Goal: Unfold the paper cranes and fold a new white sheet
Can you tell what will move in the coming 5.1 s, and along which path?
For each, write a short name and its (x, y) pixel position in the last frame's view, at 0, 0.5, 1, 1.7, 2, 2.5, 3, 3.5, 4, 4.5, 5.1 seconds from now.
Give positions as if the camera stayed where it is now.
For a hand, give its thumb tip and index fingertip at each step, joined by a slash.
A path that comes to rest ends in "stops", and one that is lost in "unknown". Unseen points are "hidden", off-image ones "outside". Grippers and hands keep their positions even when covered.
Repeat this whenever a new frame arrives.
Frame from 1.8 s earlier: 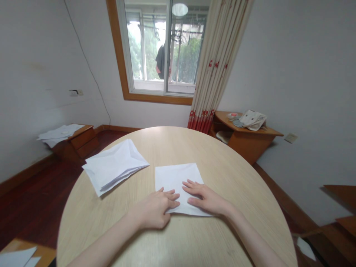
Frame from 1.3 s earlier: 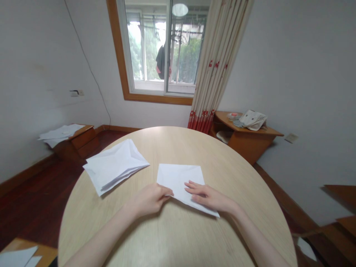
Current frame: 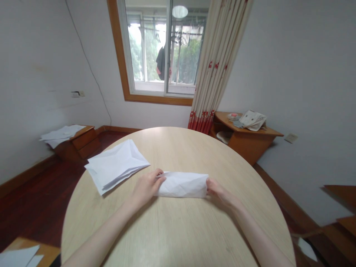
white paper sheet: (183, 185) (181, 187) (181, 187) (176, 188) (176, 188) (176, 187) (176, 188) (177, 188) stops
left hand: (163, 177)/(164, 177) (164, 177)/(165, 169) (170, 185)/(174, 176) (175, 193)/(174, 180) (175, 194)/(175, 180) (177, 196)/(175, 181) (175, 200)/(175, 180) (167, 205)/(170, 180) (163, 206)/(168, 178) (164, 207)/(168, 177) (165, 206)/(171, 175)
right hand: (205, 178)/(192, 185) (195, 179)/(196, 168) (194, 182)/(193, 167) (181, 193)/(175, 181) (180, 194)/(176, 182) (178, 194)/(176, 181) (178, 197)/(180, 179) (186, 198)/(186, 178) (190, 198)/(191, 175) (192, 199)/(192, 174) (192, 200)/(192, 171)

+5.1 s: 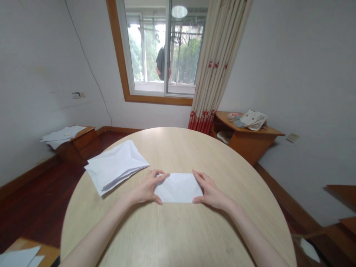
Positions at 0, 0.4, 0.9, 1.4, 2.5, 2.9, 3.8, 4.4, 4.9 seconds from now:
left hand: (165, 207)/(171, 176) (164, 204)/(170, 172) (164, 189)/(170, 167) (165, 182)/(172, 172) (169, 185)/(172, 175) (168, 184)/(168, 180) (172, 190)/(173, 182) (163, 189)/(175, 179) (161, 189)/(168, 187)
right hand: (192, 200)/(192, 171) (192, 201)/(191, 169) (195, 191)/(191, 167) (196, 182)/(191, 171) (196, 181)/(192, 178) (197, 180)/(196, 183) (193, 184)/(189, 184) (195, 185)/(188, 177) (197, 183)/(195, 168)

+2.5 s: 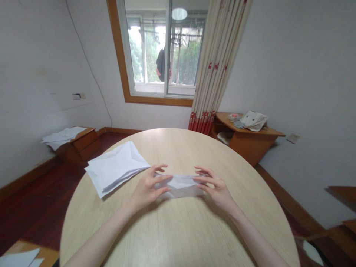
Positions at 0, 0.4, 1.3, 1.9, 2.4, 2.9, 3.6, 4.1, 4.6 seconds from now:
left hand: (170, 186)/(172, 176) (169, 185)/(169, 182) (172, 192)/(174, 184) (164, 191)/(175, 181) (162, 190)/(169, 189) (161, 187)/(174, 185) (164, 180)/(172, 179) (167, 184)/(178, 178) (178, 201)/(180, 176)
right hand: (197, 183)/(193, 180) (198, 182)/(196, 185) (194, 186)/(190, 186) (196, 187)/(188, 179) (198, 185)/(195, 169) (199, 187)/(191, 181) (199, 185)/(190, 184) (196, 185)/(192, 187) (196, 188)/(189, 189)

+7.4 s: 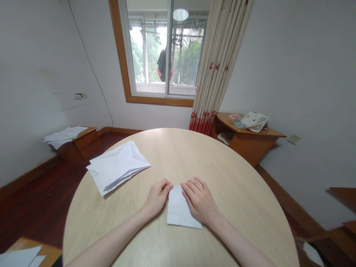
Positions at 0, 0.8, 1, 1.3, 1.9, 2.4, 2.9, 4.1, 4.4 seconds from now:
white paper sheet: (181, 207) (180, 207) (179, 205) (183, 199) (180, 196) (178, 196) (179, 198) (179, 199) (179, 201)
left hand: (173, 185)/(172, 193) (173, 189)/(172, 194) (172, 189)/(174, 184) (177, 198)/(182, 190) (177, 199)/(179, 186) (176, 203)/(179, 187) (177, 218)/(178, 187) (172, 196)/(179, 185) (171, 193)/(178, 185)
right hand: (185, 191)/(179, 187) (185, 189)/(183, 194) (185, 190)/(183, 192) (188, 185)/(186, 188) (184, 193)/(177, 184) (181, 201)/(176, 185) (179, 221)/(178, 184) (185, 195)/(177, 182) (184, 195)/(176, 183)

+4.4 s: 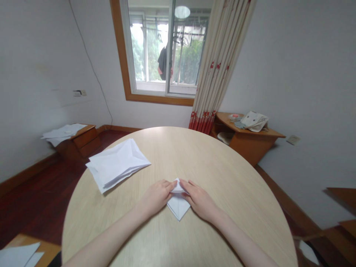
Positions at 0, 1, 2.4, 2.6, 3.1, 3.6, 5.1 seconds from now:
white paper sheet: (179, 200) (180, 201) (179, 201) (180, 200) (180, 201) (180, 201) (184, 190)
left hand: (171, 192)/(179, 183) (170, 187)/(173, 177) (170, 194)/(176, 193) (170, 193)/(174, 194) (169, 193)/(174, 195) (170, 193)/(176, 196) (181, 201)/(176, 199)
right hand: (184, 194)/(176, 181) (189, 187)/(184, 177) (187, 192)/(182, 196) (188, 191)/(183, 197) (196, 193)/(184, 193) (192, 202)/(186, 205) (190, 196)/(191, 200)

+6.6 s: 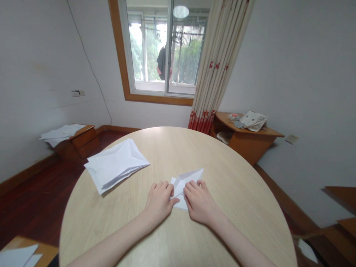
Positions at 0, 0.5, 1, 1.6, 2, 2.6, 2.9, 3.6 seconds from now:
white paper sheet: (181, 191) (181, 192) (181, 191) (181, 195) (182, 195) (183, 194) (180, 190) (174, 182)
left hand: (178, 199)/(173, 197) (175, 199)/(175, 198) (177, 202)/(182, 197) (180, 208)/(182, 207) (178, 204)/(180, 207) (176, 206)/(187, 199) (172, 200)/(183, 196) (168, 195)/(172, 193)
right hand: (186, 196)/(185, 197) (187, 196)/(185, 197) (186, 193)/(183, 190) (189, 189)/(186, 179) (190, 187)/(193, 167) (189, 187)/(190, 172) (186, 188)/(184, 188) (181, 196)/(174, 191)

